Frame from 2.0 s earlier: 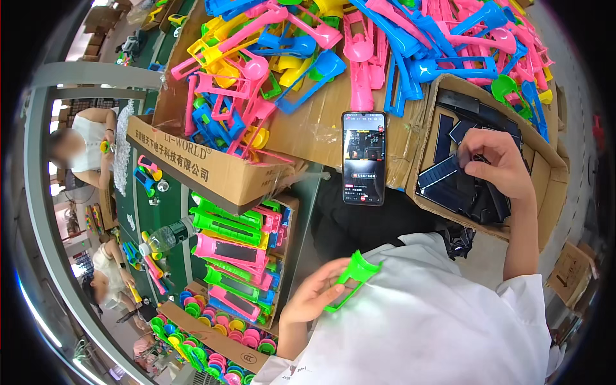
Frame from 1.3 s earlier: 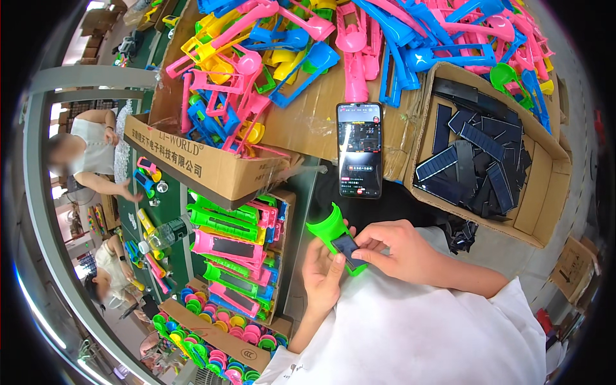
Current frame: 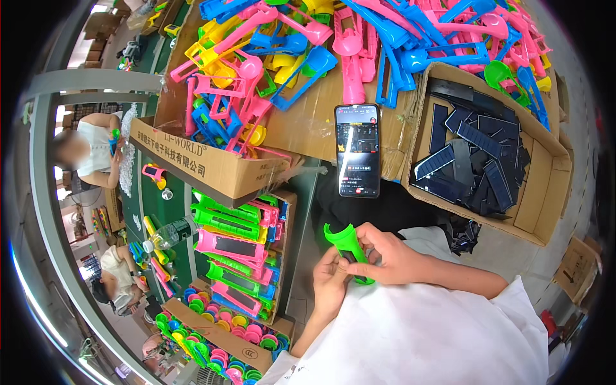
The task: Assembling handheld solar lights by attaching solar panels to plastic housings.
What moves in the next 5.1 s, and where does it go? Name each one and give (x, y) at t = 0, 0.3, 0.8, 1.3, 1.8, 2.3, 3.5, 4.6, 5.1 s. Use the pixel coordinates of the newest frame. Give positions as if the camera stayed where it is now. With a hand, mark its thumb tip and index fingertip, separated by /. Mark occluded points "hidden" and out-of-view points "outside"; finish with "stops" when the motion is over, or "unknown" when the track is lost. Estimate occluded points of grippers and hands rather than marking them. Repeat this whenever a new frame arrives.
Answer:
green plastic housing: (350, 252) (353, 248) (353, 250) (349, 247) (350, 250) (329, 244) (218, 302) (233, 277) (230, 279)
dark solar panel: (350, 258) (355, 264) (359, 262) (355, 263) (353, 264) (334, 254) (227, 300) hidden hidden
left hand: (346, 258)/(349, 242) (348, 252)/(349, 241) (353, 257)/(352, 245) (348, 252)/(345, 241) (346, 252)/(350, 242) (326, 251)/(326, 237) (234, 298)/(221, 299) (232, 269)/(219, 267) (232, 272)/(219, 270)
right hand: (350, 271)/(351, 244) (349, 254)/(357, 235) (357, 253)/(357, 237) (352, 249)/(358, 229) (350, 256)/(357, 236) (351, 268)/(351, 253) (327, 266)/(335, 263) (436, 167)/(435, 151) (437, 157)/(443, 149)

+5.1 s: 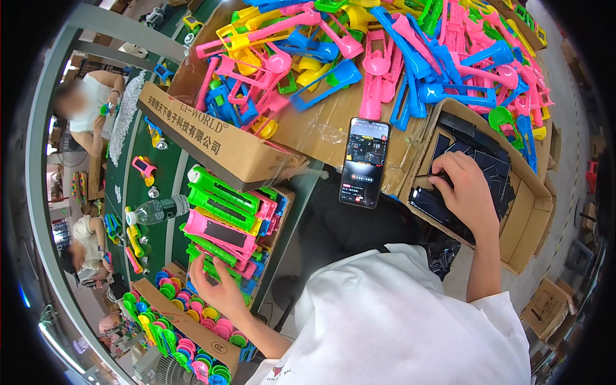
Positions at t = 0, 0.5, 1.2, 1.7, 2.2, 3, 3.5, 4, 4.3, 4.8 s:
blue plastic housing: (326, 86) (330, 84) (323, 96) (341, 228) (347, 231) (347, 239) (347, 239) (348, 235) (352, 239) (350, 243)
dark solar panel: hidden hidden (443, 175) (352, 247) (355, 241) (355, 249) (348, 250) (349, 247) (352, 250) (350, 256)
left hand: (216, 260)/(203, 256) (339, 121)/(350, 107) (334, 124)/(333, 116) (346, 246)/(337, 221) (349, 246)/(345, 222) (348, 247)/(346, 231) (339, 238)/(347, 229) (336, 238)/(349, 227) (341, 240)/(349, 230) (336, 237)/(350, 242)
right hand: (435, 181)/(441, 173) (436, 179)/(444, 172) (445, 187)/(447, 177) (356, 249)/(357, 240) (359, 246)/(362, 239) (357, 253)/(357, 223) (354, 257)/(351, 231) (356, 255)/(352, 228) (350, 252)/(351, 227) (349, 249)/(353, 229)

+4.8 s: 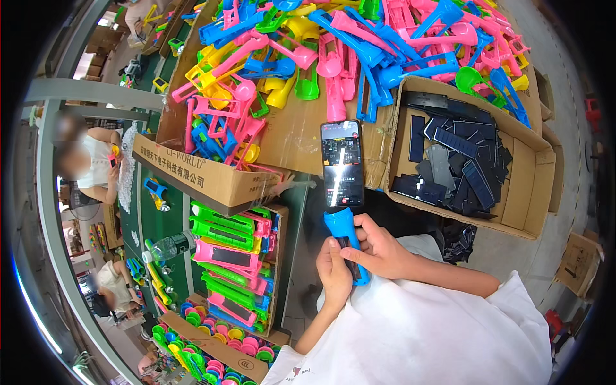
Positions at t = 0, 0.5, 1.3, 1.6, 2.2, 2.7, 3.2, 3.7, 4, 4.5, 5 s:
blue plastic housing: (346, 244) (345, 243) (332, 241) (335, 245) (340, 243) (265, 282) (225, 302) stops
dark solar panel: (349, 257) (345, 255) (337, 252) (340, 256) (345, 254) hidden hidden hidden hidden hidden hidden
pink plastic housing: (335, 98) (335, 98) (335, 98) (335, 98) (335, 98) (335, 98) (335, 98) (332, 95) (321, 68) (335, 253) (350, 250)
dark solar panel: hidden hidden hidden hidden hidden hidden hidden hidden (479, 134) (423, 200) (362, 256)
left hand: (332, 242)/(349, 244) (333, 242)/(345, 246) (318, 237)/(331, 247) (323, 243)/(330, 242) (351, 253)/(340, 238) (274, 282)/(262, 281) (218, 296)/(208, 298) (349, 120)/(337, 112) (313, 92)/(304, 97) (314, 256)/(301, 240) (340, 251)/(350, 237)
right hand: (344, 251)/(346, 230) (344, 247)/(353, 229) (346, 275)/(356, 264) (348, 276)/(359, 267) (362, 280)/(368, 270) (366, 273)/(363, 257) (417, 187)/(421, 178) (452, 147)/(456, 132) (467, 133)/(466, 118) (386, 271)/(383, 261) (364, 256)/(362, 248)

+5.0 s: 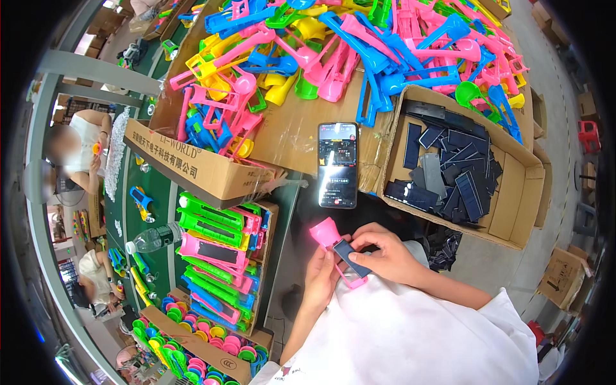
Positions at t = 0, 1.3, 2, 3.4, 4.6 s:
pink plastic housing: (339, 252) (343, 250) (343, 249) (350, 250) (324, 262)
dark solar panel: (351, 258) (349, 261) (350, 258) (353, 262) (330, 267)
left hand: (329, 252)/(339, 239) (334, 252)/(338, 234) (339, 249)/(342, 235) (350, 254)/(347, 243) (328, 278)/(316, 259)
right hand: (353, 259)/(351, 250) (351, 265)/(358, 262) (352, 263)/(358, 259) (351, 247)/(354, 234) (341, 283)/(342, 275)

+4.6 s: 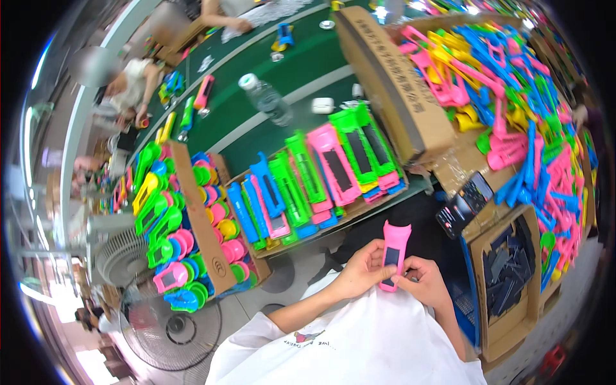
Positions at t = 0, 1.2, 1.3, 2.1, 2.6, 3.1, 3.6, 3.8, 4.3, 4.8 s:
pink plastic housing: (393, 255) (283, 251) (282, 250) (247, 229) (246, 211) stops
dark solar panel: (391, 262) (288, 259) (287, 258) (256, 235) (249, 218) stops
blue plastic housing: (513, 184) (513, 184) (513, 184) (513, 184) (513, 184) (513, 184) (513, 184) (513, 184) (512, 222) (500, 228)
dark solar panel: hidden hidden hidden hidden hidden hidden hidden hidden (512, 237) (489, 244)
left hand: (393, 269)/(393, 247) (294, 263)/(279, 239) (294, 263)/(278, 240) (258, 231)/(244, 219) (240, 209)/(238, 201) (428, 228)/(441, 227) (500, 179)/(492, 172) (499, 164)/(489, 160) (488, 215)/(483, 209) (482, 238)/(488, 218)
right hand: (394, 281)/(397, 276) (301, 280)/(309, 269) (300, 279)/(308, 268) (280, 262)/(280, 242) (382, 294)/(380, 277) (503, 249)/(513, 238) (501, 245)/(508, 236) (503, 242)/(513, 233) (507, 242)/(506, 230) (498, 236)/(494, 230)

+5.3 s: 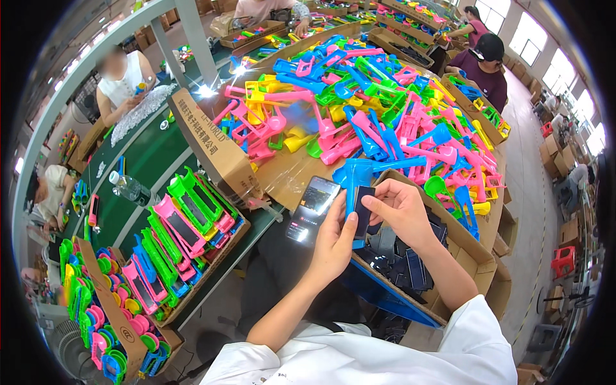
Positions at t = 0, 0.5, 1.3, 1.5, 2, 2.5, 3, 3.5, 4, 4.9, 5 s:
blue plastic housing: (355, 197) (349, 190) (521, 289) (466, 295) (505, 218) hidden hidden hidden hidden hidden hidden
dark solar panel: (363, 212) (371, 205) (517, 293) (465, 296) (514, 236) (510, 235) (466, 214) (395, 239) (400, 246) (412, 236) (410, 235)
green plastic housing: (441, 193) (441, 193) (441, 193) (441, 193) (441, 193) (445, 198) (429, 192) (386, 223) (394, 210) (408, 219) (408, 220)
left hand: (354, 213)/(349, 189) (357, 211)/(350, 188) (313, 209)/(319, 202) (299, 204)/(304, 199) (307, 216)/(309, 213) (430, 184)/(436, 175) (417, 160)/(420, 151) (381, 182)/(398, 177) (393, 222)/(384, 192) (409, 235)/(410, 210) (409, 235)/(410, 210)
right hand: (366, 200)/(368, 200) (378, 193)/(376, 189) (524, 292)/(520, 287) (480, 295)/(477, 293) (522, 232)/(516, 234) (522, 227)/(516, 226) (478, 199)/(469, 196) (385, 242)/(382, 240) (393, 233)/(392, 232) (415, 224)/(418, 222) (414, 225)/(418, 221)

